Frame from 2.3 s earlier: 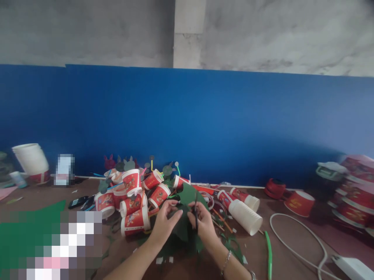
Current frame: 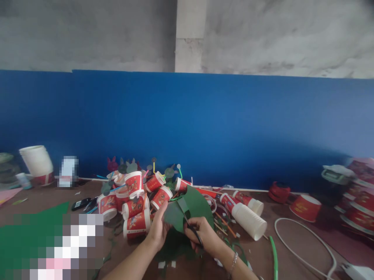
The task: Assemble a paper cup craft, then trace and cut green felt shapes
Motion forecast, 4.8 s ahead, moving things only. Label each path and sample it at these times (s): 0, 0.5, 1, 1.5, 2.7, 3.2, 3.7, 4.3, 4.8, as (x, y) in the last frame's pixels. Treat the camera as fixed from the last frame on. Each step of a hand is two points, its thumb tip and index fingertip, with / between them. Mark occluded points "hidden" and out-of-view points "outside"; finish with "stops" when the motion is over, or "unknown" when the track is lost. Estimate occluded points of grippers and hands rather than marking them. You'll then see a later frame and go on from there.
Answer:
black-handled scissors: (187, 221) (188, 246) (191, 217) (198, 218) (187, 223) stops
small green felt cutout: (170, 212) (173, 232) (181, 221) (183, 215) (181, 211) stops
left hand: (167, 202)/(176, 205) (178, 228)/(186, 218) (182, 216)/(182, 204) (181, 210)/(179, 219) (184, 213)/(182, 219) (184, 213)/(183, 217) (182, 213)/(181, 214) (178, 209)/(180, 214) (180, 210)/(180, 220)
right hand: (182, 231)/(186, 237) (191, 260)/(190, 264) (180, 224)/(184, 220) (187, 215)/(189, 212) (177, 227)/(181, 232) stops

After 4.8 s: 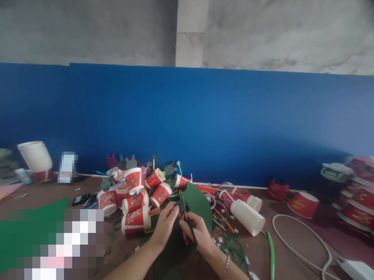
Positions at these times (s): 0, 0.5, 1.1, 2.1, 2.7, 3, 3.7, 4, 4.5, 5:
black-handled scissors: (186, 218) (186, 218) (186, 217) (186, 218) (186, 218) (186, 219) (186, 219) (186, 218) (191, 213) (194, 211)
left hand: (179, 206)/(179, 216) (177, 206)/(179, 210) (179, 206)/(180, 213) (176, 204)/(178, 211) (177, 204)/(177, 209) (175, 203)/(176, 210) (179, 208)/(182, 208) (178, 207)/(180, 209) (179, 209)/(182, 211) (182, 209)/(180, 216)
right hand: (177, 221)/(181, 225) (176, 222)/(180, 227) (177, 222)/(181, 225) (178, 222)/(181, 228) (178, 224)/(181, 228) (178, 224)/(181, 229) (177, 224)/(181, 228) (177, 224)/(181, 229) (183, 214)/(184, 220) (186, 211)/(187, 218)

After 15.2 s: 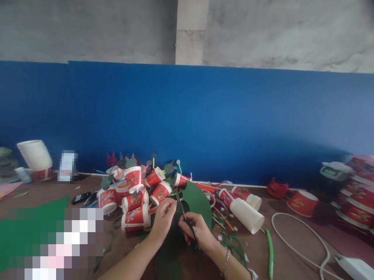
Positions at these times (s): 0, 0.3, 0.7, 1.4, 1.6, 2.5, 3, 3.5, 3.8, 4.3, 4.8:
black-handled scissors: (185, 218) (185, 218) (185, 218) (198, 209) (198, 207) (205, 208) (188, 215) stops
larger green felt piece: hidden hidden hidden (184, 219) (183, 214) (190, 202) (179, 199) stops
left hand: (176, 203)/(177, 207) (175, 203)/(177, 206) (175, 202)/(178, 206) (178, 215)/(181, 213) (175, 225)/(178, 223) (189, 209)/(187, 214) (181, 204)/(181, 206) (184, 209)/(184, 212) (184, 208)/(186, 206) (185, 208)/(186, 209) (183, 207)/(185, 206)
right hand: (176, 223)/(180, 227) (177, 224)/(181, 229) (178, 223)/(181, 228) (191, 205)/(192, 213) (191, 205)/(192, 212) (193, 206)/(195, 204) (180, 217)/(180, 223) (181, 217)/(182, 221) stops

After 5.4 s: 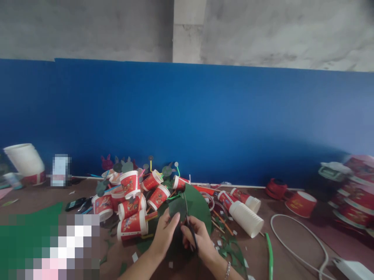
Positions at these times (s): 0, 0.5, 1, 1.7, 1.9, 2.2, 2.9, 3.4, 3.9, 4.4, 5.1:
left hand: (181, 214)/(182, 214) (179, 212)/(183, 210) (178, 212)/(182, 210) (175, 209)/(180, 207) (176, 209)/(181, 207) (176, 209)/(181, 206) (176, 209)/(181, 209) (174, 207)/(177, 204) (174, 207)/(177, 206) (173, 206)/(176, 206) (177, 209)/(179, 205)
right hand: (178, 225)/(181, 229) (178, 225)/(181, 230) (178, 226)/(182, 229) (178, 226)/(180, 228) (179, 226)/(183, 222) (179, 226)/(184, 219) (181, 224)/(184, 213) stops

